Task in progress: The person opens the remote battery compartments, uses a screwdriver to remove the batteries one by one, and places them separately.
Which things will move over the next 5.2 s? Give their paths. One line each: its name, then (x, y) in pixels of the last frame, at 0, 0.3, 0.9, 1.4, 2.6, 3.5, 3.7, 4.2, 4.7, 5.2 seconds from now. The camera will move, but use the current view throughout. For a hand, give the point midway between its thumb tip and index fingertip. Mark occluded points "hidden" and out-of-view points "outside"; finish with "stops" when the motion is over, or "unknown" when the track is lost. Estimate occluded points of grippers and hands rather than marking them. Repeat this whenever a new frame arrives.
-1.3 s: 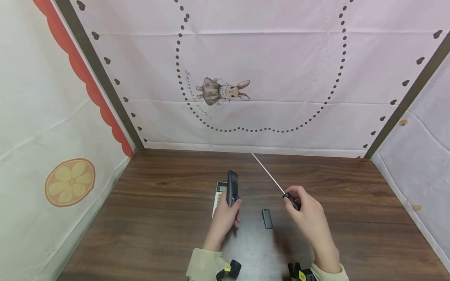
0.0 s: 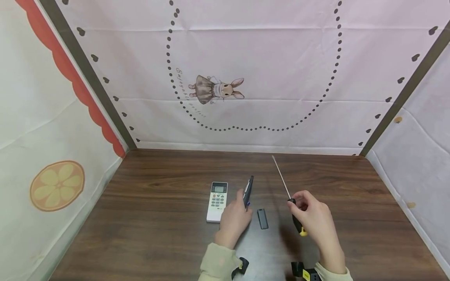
black remote control: (248, 194) (251, 193) (249, 189) (243, 194) (244, 216) (243, 218) (242, 218) (244, 227) stops
screwdriver with black and yellow handle: (290, 199) (291, 201) (291, 202) (290, 202) (290, 207) (279, 219) stops
left hand: (236, 199) (239, 198) (239, 198) (236, 196) (235, 207) (235, 207) (236, 206) (234, 201) (219, 193) (214, 199)
right hand: (280, 200) (280, 201) (281, 202) (280, 202) (279, 207) (268, 221) (267, 220) (269, 216) (275, 214) (279, 209)

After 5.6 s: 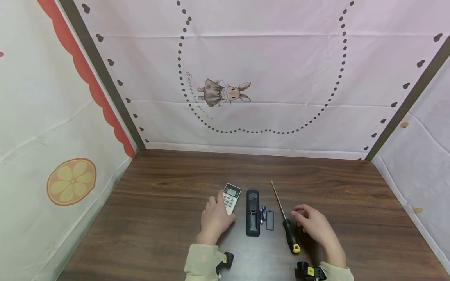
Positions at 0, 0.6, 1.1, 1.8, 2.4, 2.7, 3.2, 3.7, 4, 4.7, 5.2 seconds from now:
white remote control: (229, 200) (233, 193) (245, 195) (250, 197) (254, 198) (255, 199) (255, 199) (254, 199) (252, 198) (245, 195) (243, 194)
white battery cover: hidden hidden (242, 214) (248, 216) (249, 218) (248, 218) (249, 218) (250, 216) (251, 213) (258, 210) (267, 209)
left hand: (218, 202) (223, 194) (237, 193) (242, 195) (245, 196) (247, 198) (247, 197) (245, 196) (244, 196) (238, 193) (234, 191)
right hand: (283, 210) (281, 204) (265, 197) (246, 206) (243, 209) (243, 209) (243, 212) (243, 215) (243, 213) (252, 206) (261, 206)

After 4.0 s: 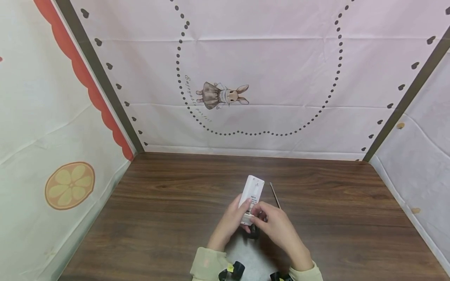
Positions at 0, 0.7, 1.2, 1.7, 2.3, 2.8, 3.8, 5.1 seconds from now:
white remote control: (251, 200) (244, 197) stops
screwdriver with black and yellow handle: (277, 199) (277, 199) (277, 199) (277, 199) (277, 199) (277, 199) (277, 199) (286, 223)
white battery cover: (250, 215) (257, 211) (266, 211) (269, 219) (272, 225) (274, 226) (270, 233) (271, 233)
left hand: (243, 198) (237, 195) stops
right hand: (243, 215) (251, 208) (260, 207) (262, 215) (264, 220) (265, 222) (263, 222) (273, 221)

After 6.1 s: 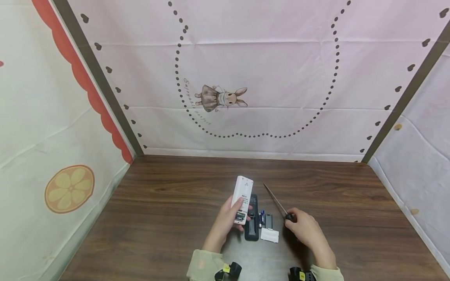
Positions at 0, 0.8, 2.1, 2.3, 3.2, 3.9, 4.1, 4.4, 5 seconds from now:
right hand: (277, 216) (273, 218) (272, 218) stops

